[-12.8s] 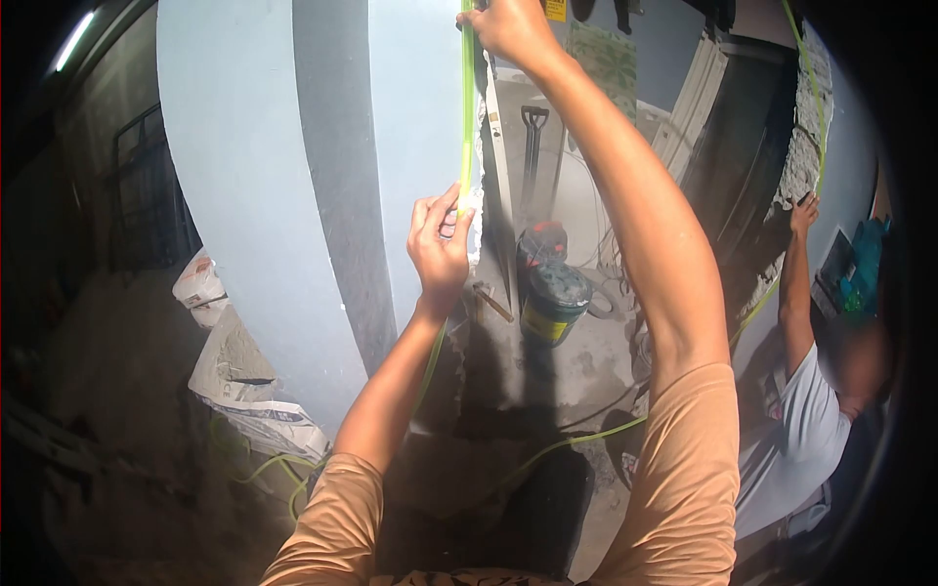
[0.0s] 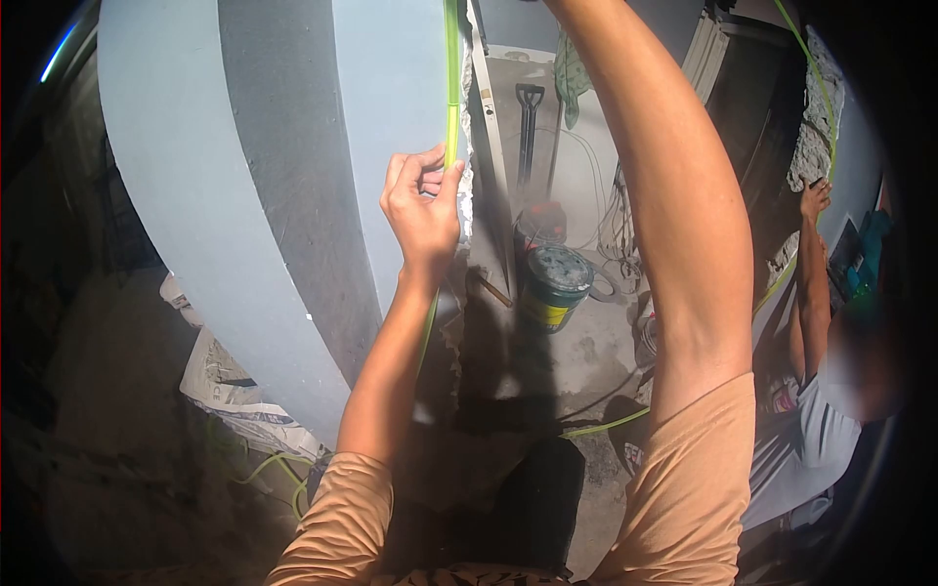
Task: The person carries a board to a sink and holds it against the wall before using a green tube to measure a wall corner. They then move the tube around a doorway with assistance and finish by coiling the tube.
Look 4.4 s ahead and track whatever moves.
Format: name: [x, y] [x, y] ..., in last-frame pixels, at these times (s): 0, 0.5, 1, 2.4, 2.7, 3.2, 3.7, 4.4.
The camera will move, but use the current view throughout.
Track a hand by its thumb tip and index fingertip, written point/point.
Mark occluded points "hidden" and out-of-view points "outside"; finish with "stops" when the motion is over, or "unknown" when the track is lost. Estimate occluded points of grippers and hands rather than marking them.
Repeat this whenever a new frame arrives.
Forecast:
long translucent green tube: hidden hidden [447, 125] [443, 114] [444, 114] [441, 115] [445, 113] [442, 2]

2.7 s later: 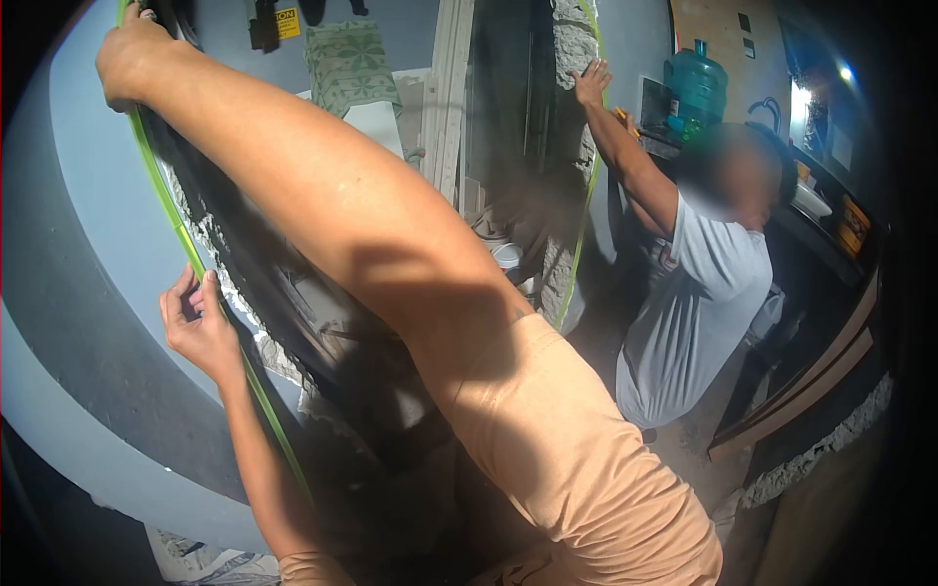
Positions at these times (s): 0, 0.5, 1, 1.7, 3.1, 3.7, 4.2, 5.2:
long translucent green tube: [183, 234] [184, 235] [182, 234] [142, 133] hidden hidden hidden [113, 8]
right hand: [121, 88]/[124, 63] [123, 96]/[125, 67] [121, 53]/[129, 42] [123, 31]/[117, 26] [72, 129]/[101, 66] outside/[395, 567] outside outside

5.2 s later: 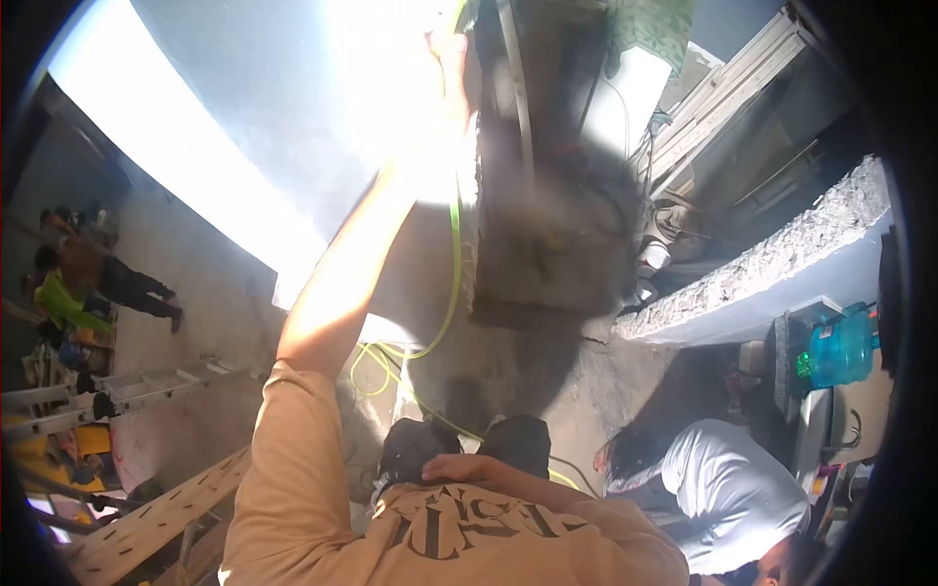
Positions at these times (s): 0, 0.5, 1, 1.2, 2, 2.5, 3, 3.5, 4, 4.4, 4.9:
long translucent green tube: [456, 234] [464, 240] [459, 235] [457, 233] [459, 251] [478, 222] [476, 232] [474, 236] [462, 268] [460, 255] [459, 247]
left hand: [458, 41]/[438, 30] [508, 102]/[487, 60] unknown
right hand: [424, 466]/[427, 471] [452, 267]/[467, 249] unknown

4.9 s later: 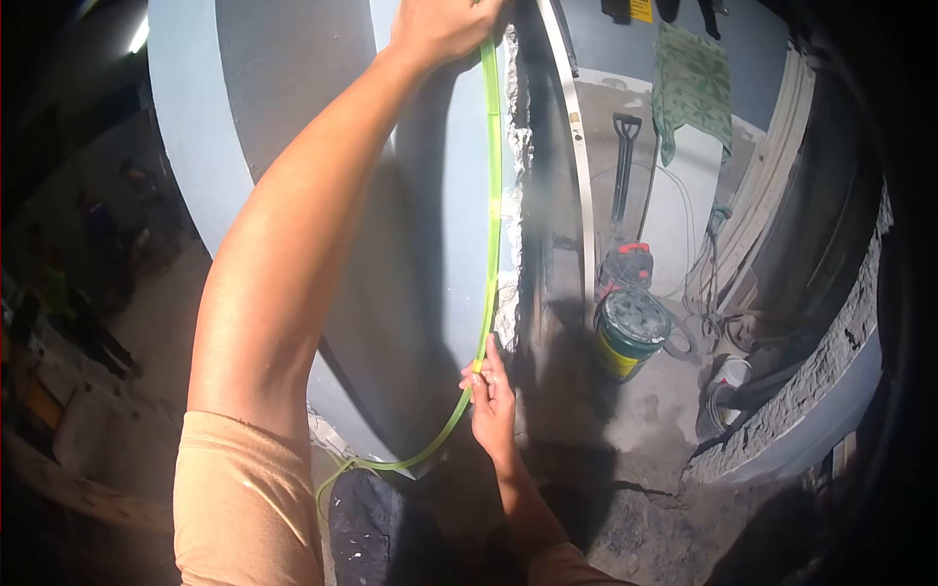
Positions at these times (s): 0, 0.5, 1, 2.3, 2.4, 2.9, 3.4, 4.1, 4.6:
left hand: outside outside outside outside outside outside [492, 3]/outside stops

